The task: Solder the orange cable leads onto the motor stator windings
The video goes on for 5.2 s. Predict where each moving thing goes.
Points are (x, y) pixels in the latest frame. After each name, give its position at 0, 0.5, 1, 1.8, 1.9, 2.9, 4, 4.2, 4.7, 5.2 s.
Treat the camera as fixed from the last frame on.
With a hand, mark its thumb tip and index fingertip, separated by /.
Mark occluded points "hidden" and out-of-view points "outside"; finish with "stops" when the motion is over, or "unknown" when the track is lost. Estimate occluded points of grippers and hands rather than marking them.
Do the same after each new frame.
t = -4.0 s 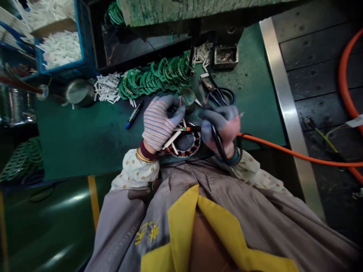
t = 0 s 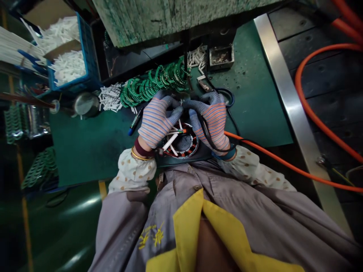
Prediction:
black corded soldering iron: (200, 118) (200, 119) (204, 120) (213, 123) (205, 116) (215, 132) (213, 126) (193, 116) (198, 120) (211, 132)

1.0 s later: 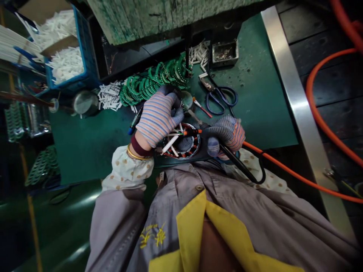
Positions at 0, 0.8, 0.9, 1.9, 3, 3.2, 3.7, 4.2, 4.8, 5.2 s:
black corded soldering iron: (206, 119) (215, 122) (207, 116) (217, 132) (215, 127) (195, 116) (200, 120) (213, 131) stops

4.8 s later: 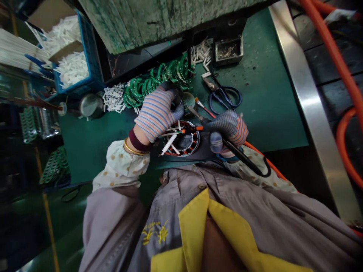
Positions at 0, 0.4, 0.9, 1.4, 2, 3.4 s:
black corded soldering iron: (216, 132) (216, 132) (217, 129) (219, 123) (218, 129) (214, 119)
left hand: (178, 107)/(178, 105) (176, 109)/(174, 105) (175, 107)/(171, 104) (176, 106)/(172, 108) (178, 104)/(175, 106) (179, 103)/(176, 108)
right hand: (205, 136)/(197, 129) (208, 133)/(200, 130) (206, 130)/(200, 129) (206, 121)/(197, 116) (209, 132)/(198, 125) (204, 120)/(196, 114)

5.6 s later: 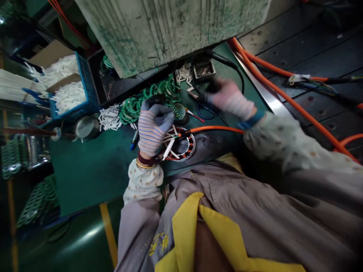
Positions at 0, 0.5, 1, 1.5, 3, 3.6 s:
blue-handled scissors: (204, 107) (197, 125) (192, 116) (205, 99) stops
left hand: (174, 109)/(169, 114) (173, 111)/(170, 118) (169, 109)/(168, 114) (150, 113)/(146, 104) (130, 173)/(138, 179) (171, 160)/(169, 155)

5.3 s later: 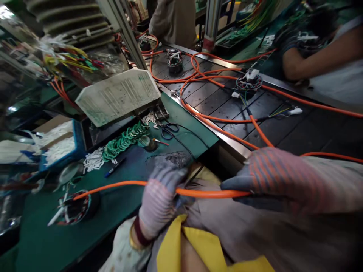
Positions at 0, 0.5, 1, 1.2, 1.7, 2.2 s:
motor stator with orange cable: (78, 208) (63, 220) (81, 209) (73, 209) stops
right hand: (235, 192)/(227, 195) (165, 165)/(154, 157) (168, 178)/(166, 175) (166, 142)/(167, 143) (161, 140)/(164, 138) (164, 142)/(163, 140)

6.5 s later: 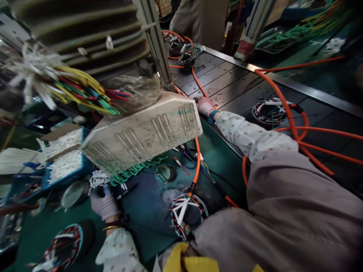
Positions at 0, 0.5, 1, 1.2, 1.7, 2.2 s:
motor stator with orange cable: (189, 215) (189, 215) (195, 216) (195, 223) (193, 225) (186, 231)
orange cable with white connector: (202, 92) (226, 105) hidden hidden hidden hidden
left hand: (108, 185)/(103, 188) (108, 184)/(105, 187) (146, 202)/(146, 196) (189, 202)/(184, 197) (184, 193)/(182, 197) (149, 191)/(161, 183)
right hand: (190, 98)/(193, 101) (217, 92)/(220, 93) (207, 169)/(200, 166) (209, 171)/(203, 167) (215, 201)/(207, 192) (163, 211)/(168, 198)

